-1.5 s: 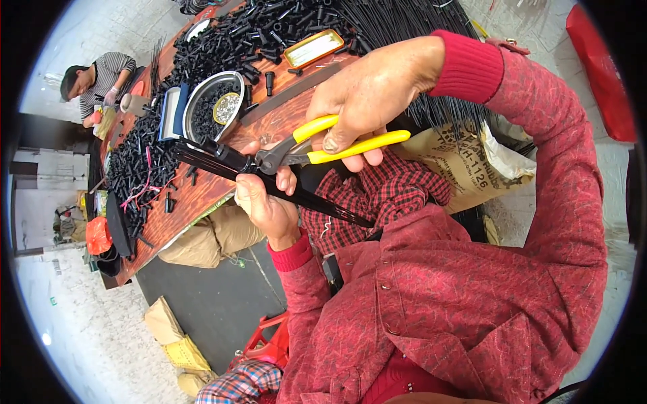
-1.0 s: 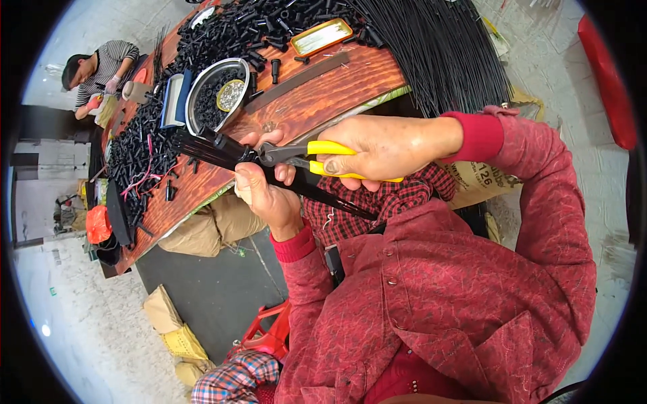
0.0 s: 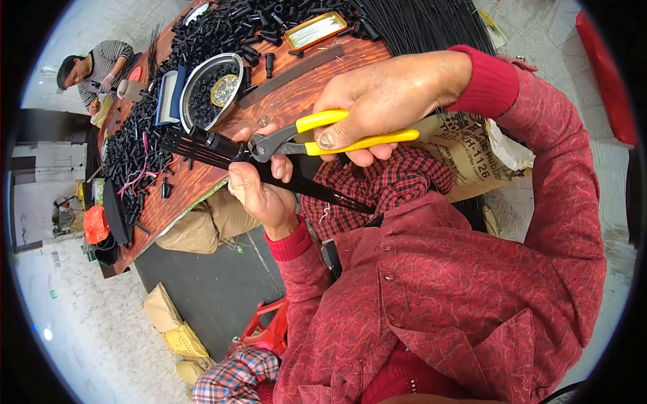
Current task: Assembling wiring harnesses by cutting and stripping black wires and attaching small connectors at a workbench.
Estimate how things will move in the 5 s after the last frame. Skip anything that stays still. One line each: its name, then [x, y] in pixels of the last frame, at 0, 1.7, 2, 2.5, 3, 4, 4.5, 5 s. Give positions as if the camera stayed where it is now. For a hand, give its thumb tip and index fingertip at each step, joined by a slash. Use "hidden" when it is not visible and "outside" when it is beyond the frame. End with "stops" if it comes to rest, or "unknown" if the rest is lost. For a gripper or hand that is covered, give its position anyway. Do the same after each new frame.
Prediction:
yellow-handled cutting pliers: [313, 137] [307, 155] [309, 151] [312, 141] [268, 71] [222, 102] [218, 98] [202, 106]
bundle of thin black rods: [268, 174] [269, 180] [269, 182] [274, 181] [246, 182] [230, 187] [239, 180] [245, 174]
left hand: [228, 166]/[239, 131] [224, 175]/[234, 138] [221, 177]/[234, 140] [216, 172]/[231, 145] [200, 180]/[212, 160] [191, 184]/[203, 168] [195, 177]/[208, 160] [213, 149]/[209, 149]
right hand: [318, 149]/[339, 156] [319, 168]/[332, 169] [325, 163]/[335, 167] [326, 153]/[329, 159] [271, 89]/[283, 84] [230, 95]/[231, 91] [228, 95]/[229, 86] [207, 111]/[211, 104]

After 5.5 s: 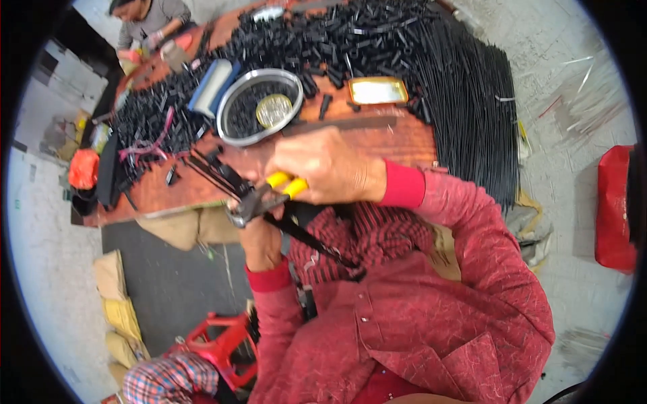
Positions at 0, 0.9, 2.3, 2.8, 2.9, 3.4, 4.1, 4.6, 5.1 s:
yellow-handled cutting pliers: [283, 186] [314, 157] [294, 176] [298, 174] [300, 174] [309, 196] [304, 153] [300, 154] [299, 152]
left hand: [257, 188]/[256, 183] [278, 197]/[265, 181] [264, 181]/[263, 174] [269, 184]/[263, 175] [270, 184]/[262, 175] [276, 190]/[265, 181] [261, 191]/[262, 158] [260, 193]/[266, 161] [261, 191]/[268, 162]
right hand: [279, 190]/[278, 173] [297, 185]/[296, 175] [280, 186]/[284, 173] [283, 188]/[294, 177] [287, 183]/[298, 173] [302, 197]/[302, 182] [287, 175]/[288, 181] [282, 176]/[284, 184] [282, 172]/[281, 180]

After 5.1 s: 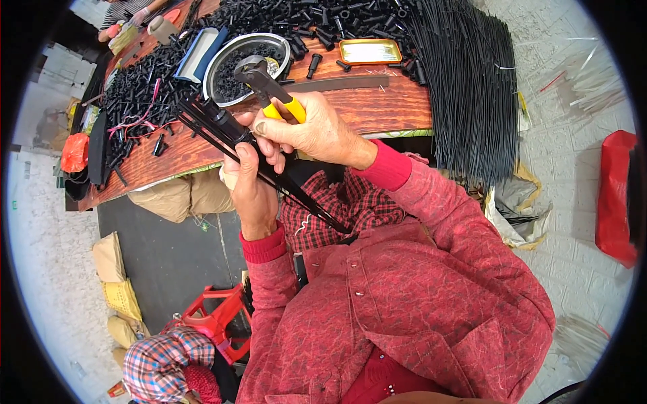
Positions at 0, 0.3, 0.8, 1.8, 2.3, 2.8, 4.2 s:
yellow-handled cutting pliers: [278, 102] [272, 107] [312, 128] [305, 125] [303, 143] [304, 141] [302, 129]
left hand: [238, 144]/[247, 116] [242, 142]/[247, 117] [219, 150]/[241, 114] [238, 134]/[249, 118] [230, 146]/[245, 127] [232, 148]/[248, 130] [233, 155]/[260, 158]
right hand: [261, 123]/[261, 133] [256, 124]/[255, 123] [307, 146]/[324, 153] [310, 137]/[325, 128] [295, 152]/[308, 165] [296, 149]/[324, 166] [299, 143]/[321, 127]

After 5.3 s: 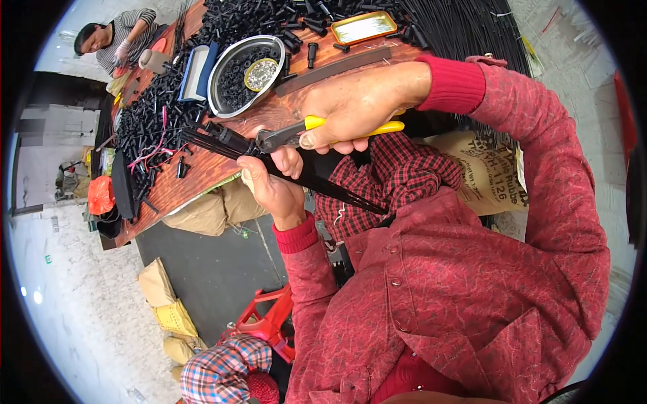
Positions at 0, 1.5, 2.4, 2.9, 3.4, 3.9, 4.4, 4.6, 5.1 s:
yellow-handled cutting pliers: [315, 129] [336, 103] [356, 83] stops
bundle of thin black rods: [283, 173] [281, 177] [263, 215] [249, 222] [276, 216] [232, 250] [351, 187] [412, 184] [405, 154]
left hand: [233, 160]/[261, 127] [240, 160]/[252, 137] [233, 230]/[245, 227] [165, 242]/[171, 217] [189, 237]/[200, 205] [162, 290]/[163, 253] [216, 226]/[228, 219] [282, 178]/[294, 175] [373, 162]/[384, 156]
right hand: [307, 145]/[332, 151] [330, 118]/[341, 104] [354, 156]/[351, 151] [367, 177]/[368, 173] [366, 184]/[370, 182] [385, 213]/[383, 208] [380, 190]/[362, 165] [425, 192]/[408, 182] [420, 173]/[423, 158]

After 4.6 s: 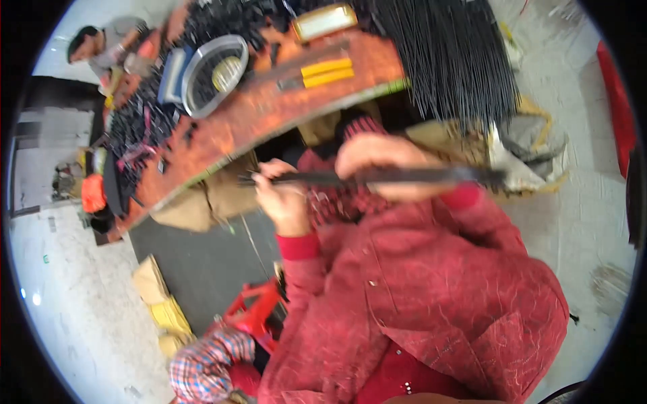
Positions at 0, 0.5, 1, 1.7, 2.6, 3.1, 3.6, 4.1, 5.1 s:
bundle of thin black rods: [369, 177] [367, 147] [342, 126] [304, 128] [289, 150] [284, 145] [299, 157] [284, 158] [287, 171]
left hand: [250, 173]/[261, 169] [344, 157]/[354, 150] [355, 175]/[360, 167] [299, 176]/[308, 170] [223, 123]/[213, 99] [222, 117]/[210, 100] [244, 123]/[231, 116] [231, 136]/[214, 127] [223, 169]/[210, 158]
right hand: [372, 184]/[352, 173] [362, 164]/[369, 150] [333, 150]/[347, 142] [309, 147]/[321, 141] [294, 170]/[294, 136] [257, 103]/[232, 92] [272, 116]/[249, 98] [265, 80]/[256, 73] [243, 155]/[256, 150]

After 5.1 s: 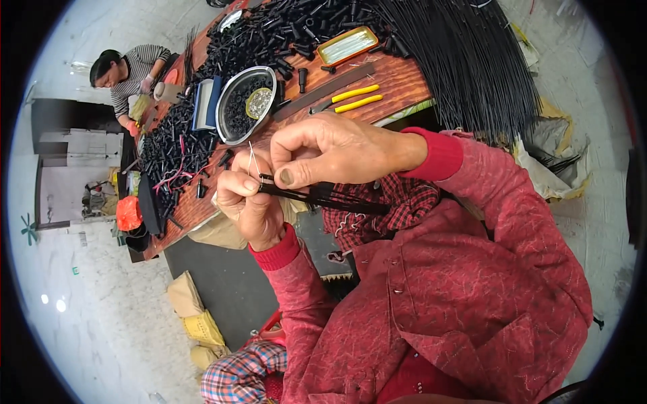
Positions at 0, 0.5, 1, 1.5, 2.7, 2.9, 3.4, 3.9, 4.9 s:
bundle of thin black rods: [321, 199] [318, 199] [319, 191] [315, 184] [315, 187] [315, 185] [319, 184] [316, 201] [311, 167]
left hand: [263, 200]/[249, 190] [262, 201]/[250, 191] [264, 181]/[248, 174] [270, 171]/[242, 166] [267, 182]/[249, 172] [270, 169]/[248, 163] [272, 167]/[245, 156] [283, 201]/[240, 191] [237, 112]/[236, 104]
right hand: [281, 186]/[291, 181] [273, 173]/[284, 174] [285, 190]/[283, 167] [280, 177]/[287, 165] [276, 173]/[277, 176] [278, 175]/[273, 167] [285, 178]/[280, 169] [292, 208]/[287, 194] [299, 164]/[296, 158]

